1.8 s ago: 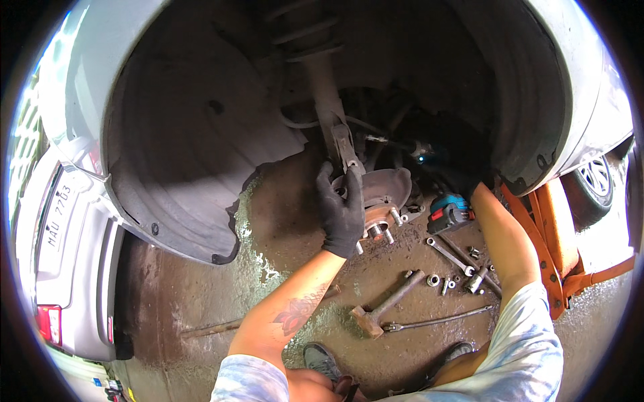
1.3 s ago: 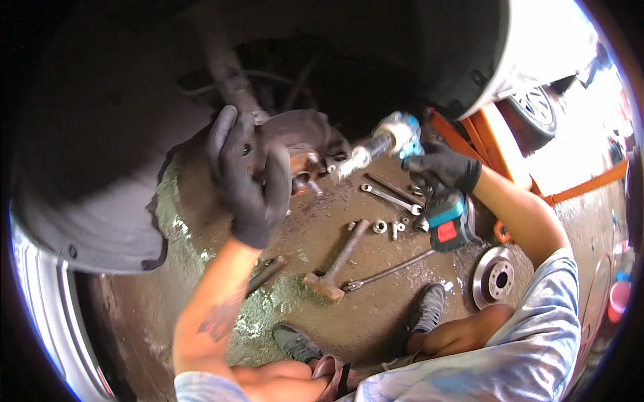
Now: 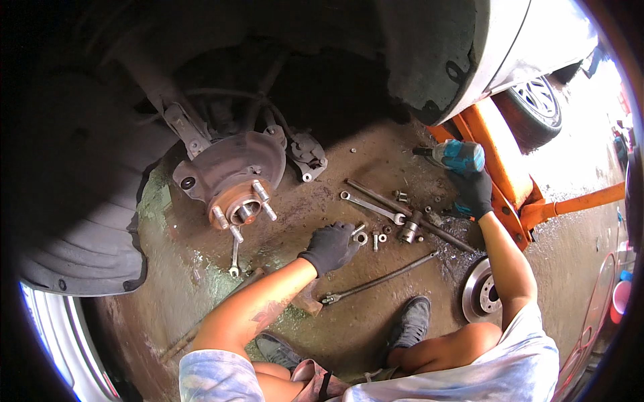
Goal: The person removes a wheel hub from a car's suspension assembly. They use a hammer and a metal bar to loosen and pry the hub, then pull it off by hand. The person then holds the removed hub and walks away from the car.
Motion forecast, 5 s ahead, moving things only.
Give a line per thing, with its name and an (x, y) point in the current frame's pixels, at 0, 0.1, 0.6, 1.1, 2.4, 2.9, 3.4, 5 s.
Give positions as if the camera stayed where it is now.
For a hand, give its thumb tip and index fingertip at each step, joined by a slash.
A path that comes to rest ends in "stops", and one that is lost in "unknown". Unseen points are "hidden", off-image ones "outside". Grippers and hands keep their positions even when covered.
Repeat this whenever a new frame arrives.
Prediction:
teal cordless impact wrench: (463, 169) (460, 167) (471, 167) (487, 183) (481, 184) stops
rusty sledge hammer: (308, 295) (308, 295) (308, 295) (308, 295) (330, 225) (321, 159) (501, 256) (330, 156)
large steel bolt: (358, 229) (348, 216) stops
left hand: (356, 246)/(349, 233) (350, 254)/(345, 242) (339, 277)/(331, 269) (295, 261)/(288, 255) (306, 296)/(313, 283) (329, 258)/(329, 254) (401, 250)/(412, 229) (340, 247)/(344, 233)
right hand: (452, 175)/(461, 164) (449, 169)/(458, 160) (460, 164)/(465, 159) (477, 183)/(480, 176) (323, 255)/(328, 261) (298, 206)/(302, 208) (420, 223)/(428, 224) (325, 206)/(330, 205)

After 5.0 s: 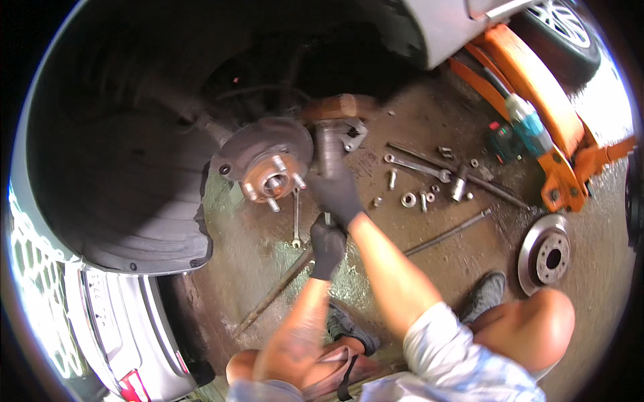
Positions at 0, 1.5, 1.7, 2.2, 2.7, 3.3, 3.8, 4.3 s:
rusty sledge hammer: (330, 126) (488, 165) (392, 159) (327, 238) (332, 242) stops
wheel hub with steering knuckle and dust shield: (268, 164) (268, 164) (268, 164) (268, 164) (261, 155) (295, 135) (251, 177) (261, 166)
left hand: (364, 210)/(370, 196) (403, 238)/(408, 214) (302, 195)/(294, 171) (170, 163)/(173, 161) (265, 166)/(215, 175) (266, 178)/(232, 157) (209, 154)/(208, 141) (218, 142)/(218, 133)
right hand: (343, 173)/(351, 171) (442, 180)/(439, 189) (386, 205)/(394, 204) (358, 245)/(357, 238) (284, 93)/(287, 85) (312, 114)/(309, 107) (267, 105)/(271, 102) (213, 142)/(227, 139)

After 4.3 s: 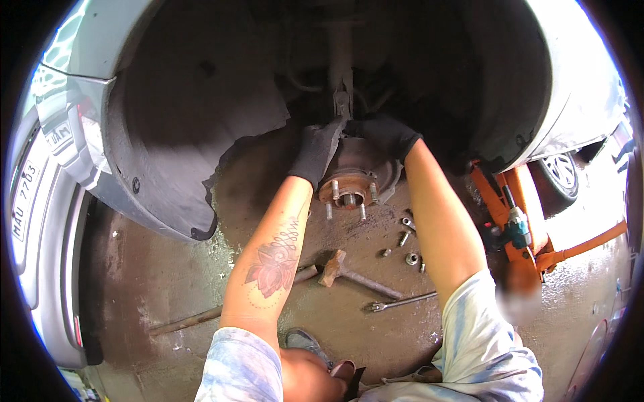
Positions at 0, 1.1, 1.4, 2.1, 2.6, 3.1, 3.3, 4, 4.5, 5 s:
wheel hub with steering knuckle and dust shield: (352, 176) (369, 180) (371, 179) (363, 181) (324, 185) (328, 184) (325, 183) (318, 184) (333, 184) (328, 193)
left hand: (340, 129)/(338, 122) (347, 141)/(338, 143) (346, 135)/(340, 140) (340, 140)/(336, 145) (289, 146)/(296, 145) (265, 146)/(260, 141) (294, 153)/(281, 147) (317, 224)/(285, 181) (339, 218)/(311, 185) (323, 222)/(309, 191)
right hand: (342, 127)/(342, 133) (333, 67)/(340, 64) (330, 71)/(347, 63) (390, 104)/(390, 105) (349, 174)/(357, 180) (382, 175)/(382, 146) (382, 174)/(375, 158) (350, 161)/(348, 136) (287, 115)/(281, 106) (286, 121)/(278, 102)

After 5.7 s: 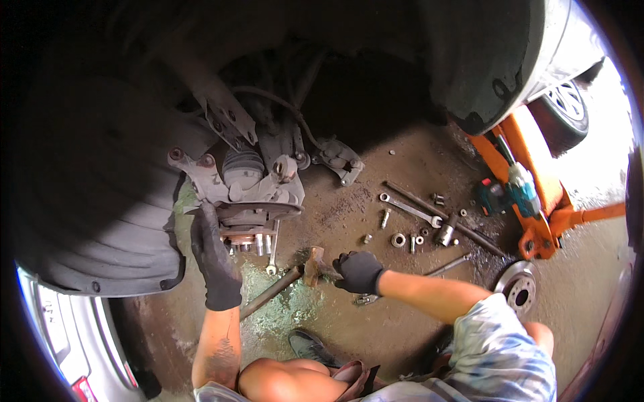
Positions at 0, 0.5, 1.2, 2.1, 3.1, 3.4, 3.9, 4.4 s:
rusty sledge hammer: (321, 269) (310, 272) (364, 233) (394, 182) (308, 198) (475, 220) (490, 225) (488, 225)
wheel hub with steering knuckle and dust shield: (252, 214) (230, 223) (239, 222) (277, 201) stops
left hand: (205, 217)/(205, 203) (174, 226)/(180, 218) (206, 213)/(209, 211) (394, 229)/(381, 236) (345, 241)/(350, 238) (414, 226)/(395, 210) (393, 219)/(388, 215) (424, 212)/(411, 207)
right hand: (339, 282)/(342, 267) (328, 281)/(327, 274) (346, 254)/(348, 257) (373, 225)/(375, 223) (323, 243)/(328, 240) (388, 215)/(390, 214) (414, 210)/(411, 214) (405, 211)/(408, 209)

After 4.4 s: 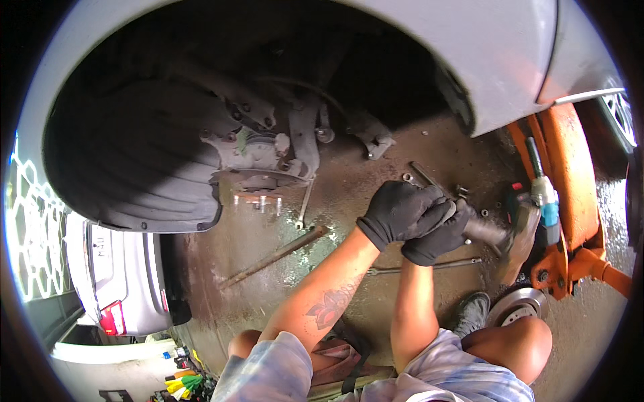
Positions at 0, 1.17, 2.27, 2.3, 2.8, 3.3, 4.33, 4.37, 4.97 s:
rusty sledge hammer: (505, 239) (453, 201) (525, 240) (495, 215) (451, 173) (340, 162) (314, 173) (317, 168) (334, 168)
left hand: (430, 203)/(423, 195) (398, 202)/(398, 196) (419, 208)/(427, 201) (394, 205)/(403, 201) (370, 223)/(369, 214) (220, 165)/(215, 161) (181, 151)/(196, 152) (181, 151)/(194, 153) (216, 141)/(223, 159)
right hand: (419, 197)/(426, 196) (395, 203)/(395, 201) (438, 199)/(437, 203) (407, 198)/(408, 199) (402, 197)/(401, 203) (352, 210)/(359, 200) (343, 217)/(346, 207) (343, 213)/(348, 204) (350, 209)/(353, 200)

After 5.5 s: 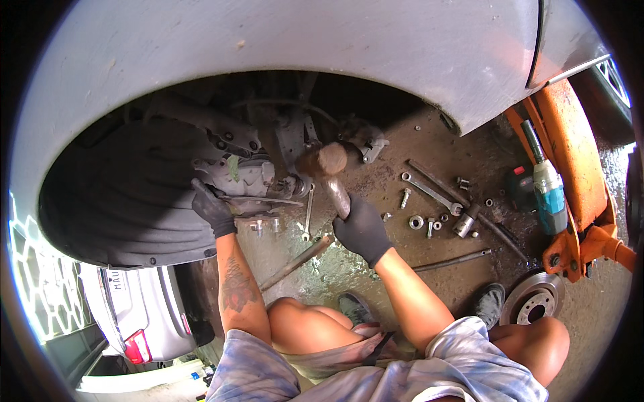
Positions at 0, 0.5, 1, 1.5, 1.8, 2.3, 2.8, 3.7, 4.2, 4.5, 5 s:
rusty sledge hammer: (328, 174) (352, 197) (372, 216) (335, 179) (419, 190) (324, 191) (466, 199) (388, 203) (325, 195) (527, 243) (337, 187)
left hand: (199, 181)/(212, 194) (199, 177)/(217, 194) (231, 197)/(230, 196) (328, 234)/(344, 227) (379, 249)/(382, 234) (332, 237)/(341, 233) (416, 242)/(418, 214) (392, 254)/(389, 239) (373, 236)/(368, 219) (464, 260)/(464, 234) (363, 255)/(368, 247)
right hand: (342, 218)/(346, 207) (363, 233)/(368, 230) (365, 242)/(367, 246) (326, 229)/(334, 216) (378, 234)/(383, 229) (334, 227)/(345, 225) (423, 212)/(432, 197) (385, 239)/(390, 233) (367, 220)/(373, 212) (468, 244)/(465, 240) (355, 229)/(356, 224)

